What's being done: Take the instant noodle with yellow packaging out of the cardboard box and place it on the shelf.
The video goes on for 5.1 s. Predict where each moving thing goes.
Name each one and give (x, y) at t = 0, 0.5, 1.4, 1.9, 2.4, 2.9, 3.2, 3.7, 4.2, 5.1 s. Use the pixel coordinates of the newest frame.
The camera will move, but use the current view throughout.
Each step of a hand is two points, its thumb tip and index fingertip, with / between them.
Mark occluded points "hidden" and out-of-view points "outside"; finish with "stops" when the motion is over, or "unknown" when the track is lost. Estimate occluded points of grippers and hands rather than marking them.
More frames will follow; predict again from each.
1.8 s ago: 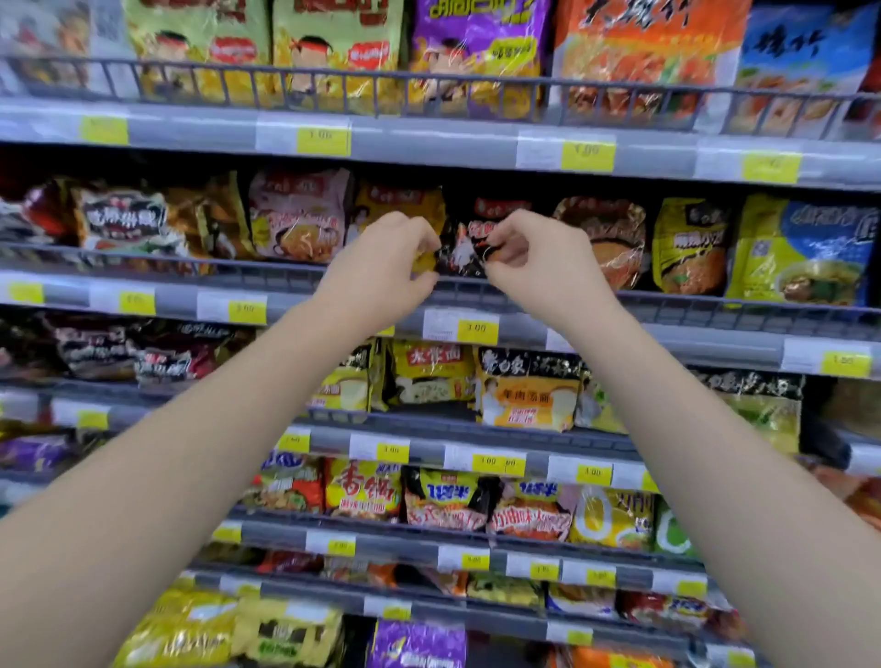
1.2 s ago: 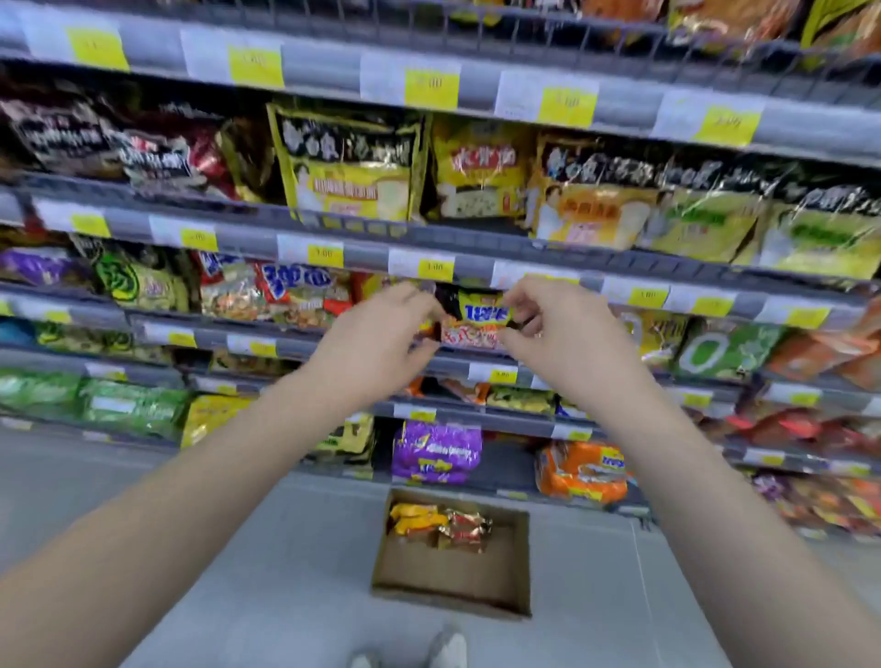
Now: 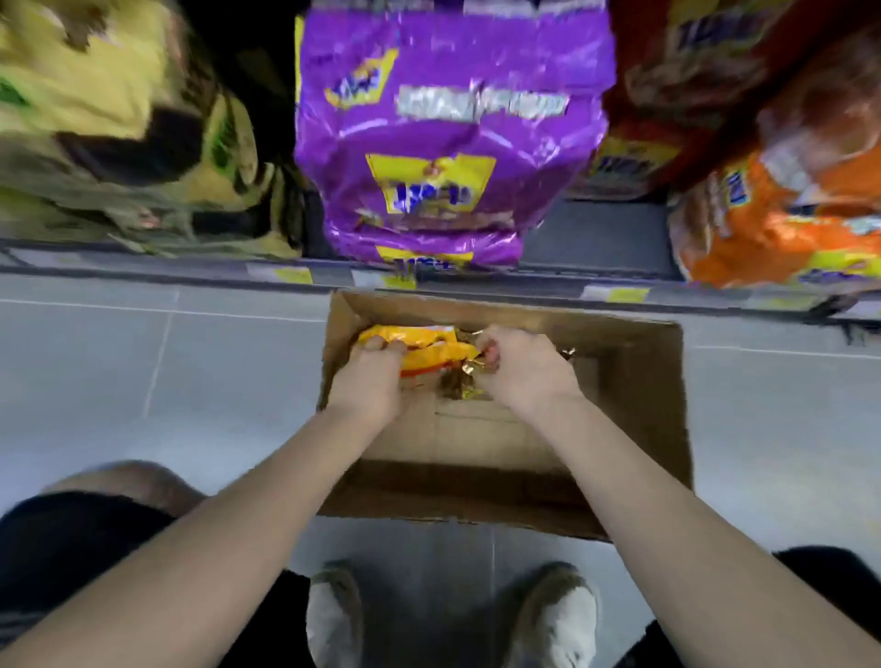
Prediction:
yellow instant noodle packet: (429, 359) (430, 368) (405, 413) (407, 409) (405, 249) hidden hidden hidden hidden hidden
yellow instant noodle packet: (409, 337) (409, 337) (399, 342) (394, 353) (495, 178) hidden hidden hidden hidden hidden
left hand: (401, 387)/(401, 348) (409, 380)/(402, 355) (384, 432)/(378, 405) (396, 421)/(385, 394) (346, 355)/(349, 296) unknown
right hand: (478, 375)/(472, 349) (483, 356)/(479, 333) (447, 345)/(429, 319) (432, 348)/(423, 328) (563, 210)/(556, 175) unknown

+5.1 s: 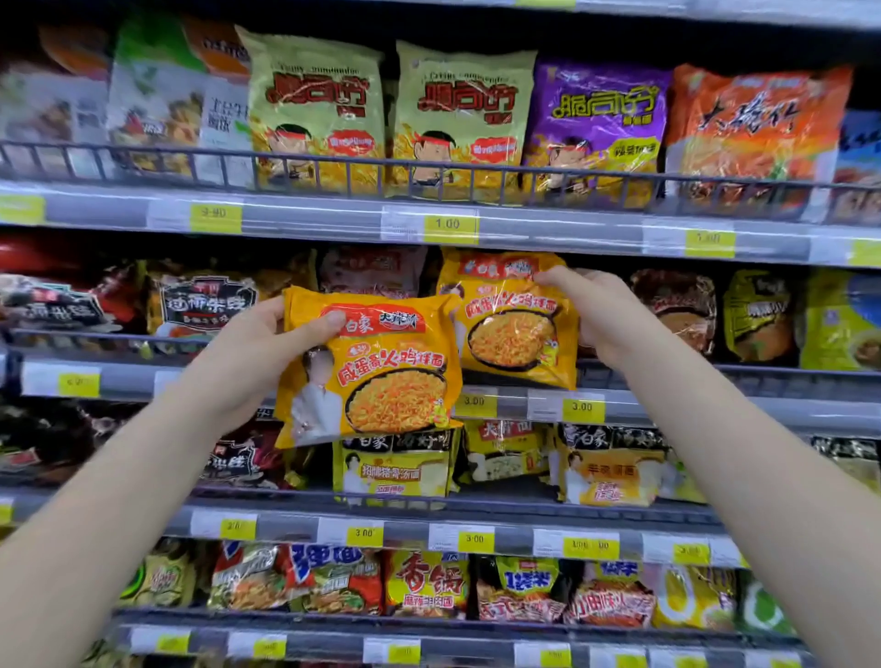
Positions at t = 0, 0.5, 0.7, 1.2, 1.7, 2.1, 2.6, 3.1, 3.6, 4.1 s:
yellow instant noodle packet: (369, 366) (368, 373) (358, 376) (375, 375) (437, 351) (458, 325) (474, 301) stops
yellow instant noodle packet: (509, 318) (484, 298) (478, 303) (472, 303) (471, 275) hidden hidden hidden hidden hidden
left hand: (344, 315)/(338, 330) (332, 315)/(327, 336) (323, 321)/(317, 339) (348, 320)/(348, 333) (407, 300)/(405, 312) (435, 274)/(431, 295) (453, 283)/(418, 264) (449, 306)/(419, 297) (445, 310)/(408, 286) (545, 351)/(531, 317)
right hand: (529, 277)/(537, 280) (497, 252)/(520, 258) (492, 263)/(519, 267) (491, 268)/(525, 264) (515, 285)/(538, 267) (488, 312)/(507, 291) (506, 278)/(533, 266) (504, 301)/(526, 305) (517, 313)/(543, 303) (587, 366)/(597, 336)

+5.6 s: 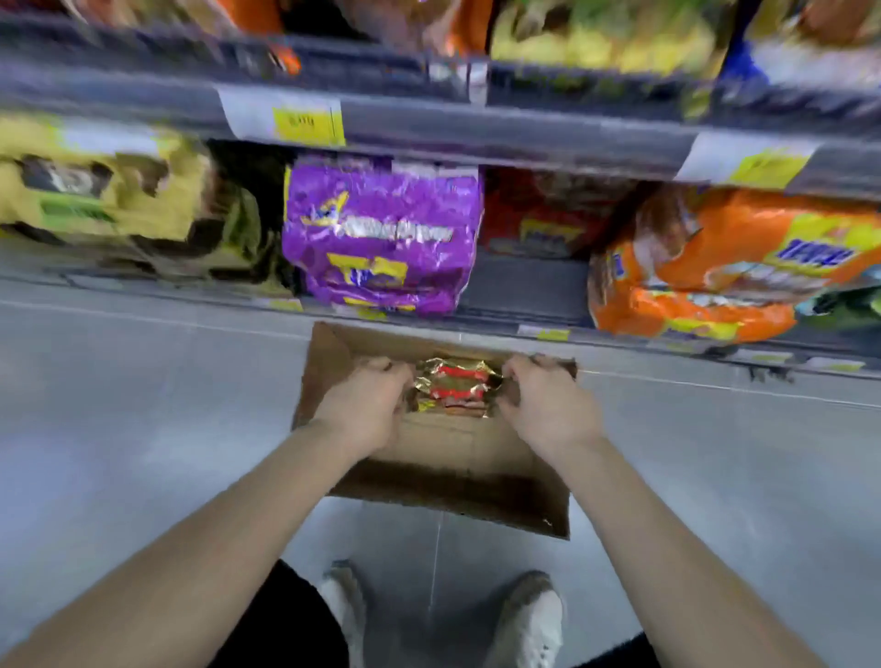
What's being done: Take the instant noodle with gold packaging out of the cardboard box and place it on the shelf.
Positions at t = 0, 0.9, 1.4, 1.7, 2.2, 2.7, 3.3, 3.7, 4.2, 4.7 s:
gold instant noodle packet: (452, 398) (459, 408) (420, 421) (400, 422) (374, 394) hidden hidden hidden hidden hidden
gold instant noodle packet: (457, 373) (459, 378) (461, 382) (453, 389) (477, 393) hidden hidden hidden hidden hidden
left hand: (393, 409)/(407, 386) (438, 416)/(433, 387) (394, 414)/(397, 397) (382, 416)/(383, 397) (356, 384)/(356, 361) unknown
right hand: (499, 393)/(502, 367) (508, 396)/(509, 365) (483, 404)/(500, 371) (475, 401)/(485, 372) (484, 403)/(499, 398) unknown

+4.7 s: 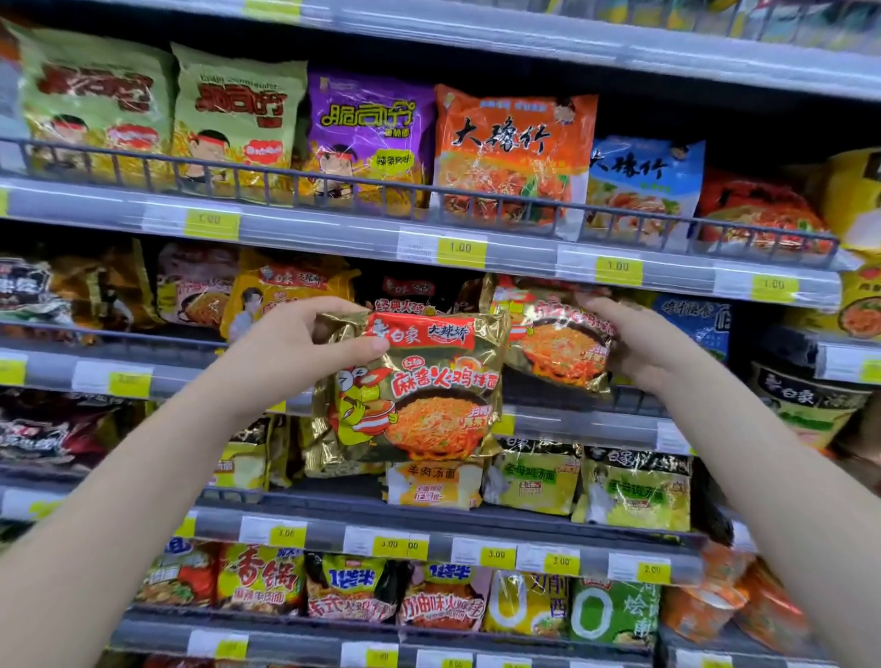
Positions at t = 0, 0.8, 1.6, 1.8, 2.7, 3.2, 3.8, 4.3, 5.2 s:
yellow instant noodle packet: (285, 293) (285, 293) (285, 293) (285, 293) (285, 293) (285, 293) (285, 293) (285, 293) (295, 316)
gold instant noodle packet: (409, 393) (420, 388) (521, 362) (534, 351) (509, 335) (505, 338) (510, 335) (503, 328) (503, 328)
gold instant noodle packet: (553, 335) (510, 329) (543, 291) hidden hidden hidden hidden hidden hidden
left hand: (390, 335)/(374, 311) (404, 341)/(383, 318) (514, 319)/(488, 299) (522, 339)/(466, 299) (480, 323)/(443, 298) (455, 346)/(439, 339) (445, 341)/(443, 335) (400, 321)/(393, 316) (229, 320)/(226, 319)
right hand: (569, 299)/(579, 305) (526, 302)/(562, 309) (549, 365)/(553, 347) (565, 348)/(570, 336) (532, 333)/(559, 320) (568, 359)/(571, 341) (566, 356)/(574, 355) (503, 340)/(512, 344) (352, 335)/(363, 338)

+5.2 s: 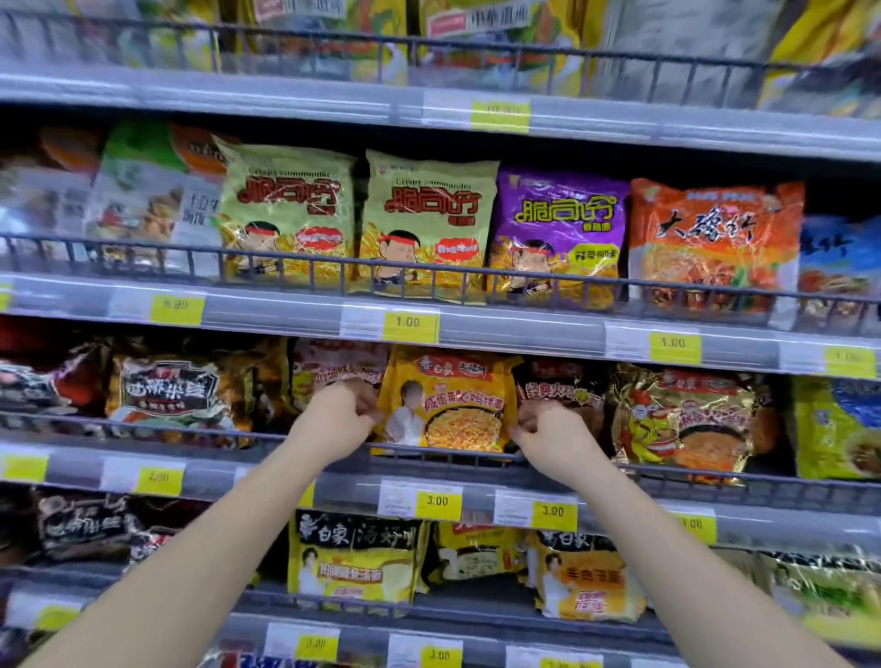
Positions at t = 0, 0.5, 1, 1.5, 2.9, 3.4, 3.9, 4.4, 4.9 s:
light green crispy noodle packet: (286, 216) (286, 216) (286, 216) (306, 209) (294, 216) stops
left hand: (379, 410)/(372, 409) (378, 407)/(364, 399) (254, 225)/(220, 203) (265, 222)/(241, 188) (539, 296)/(532, 250) (693, 314)/(663, 269) (779, 312)/(687, 273) outside/(833, 279) outside
right hand: (511, 424)/(517, 425) (525, 422)/(532, 422) (375, 238)/(383, 230) (288, 232)/(323, 213) (578, 270)/(579, 273) (766, 282)/(761, 261) outside/(869, 252) outside outside

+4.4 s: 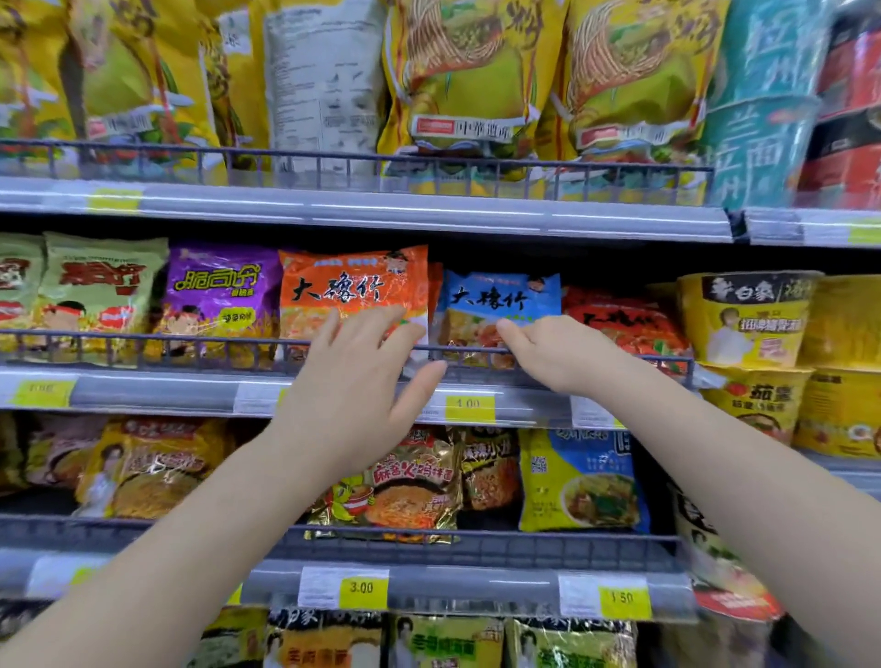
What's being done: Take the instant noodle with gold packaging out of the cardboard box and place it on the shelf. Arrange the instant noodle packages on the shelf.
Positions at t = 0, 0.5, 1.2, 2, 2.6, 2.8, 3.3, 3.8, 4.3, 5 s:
left hand: (435, 362)/(420, 335) (534, 515)/(539, 474) (592, 513)/(559, 537) (540, 517)/(520, 492) (346, 542)/(332, 518) (351, 525)/(337, 516) (341, 532)/(333, 511) (134, 665)/(177, 613) outside outside
right hand: (508, 317)/(533, 355) (574, 412)/(558, 400) (597, 514)/(598, 528) (558, 506)/(559, 513) (390, 534)/(406, 527) (383, 532)/(402, 528) (387, 537)/(399, 519) (266, 652)/(294, 595) outside outside

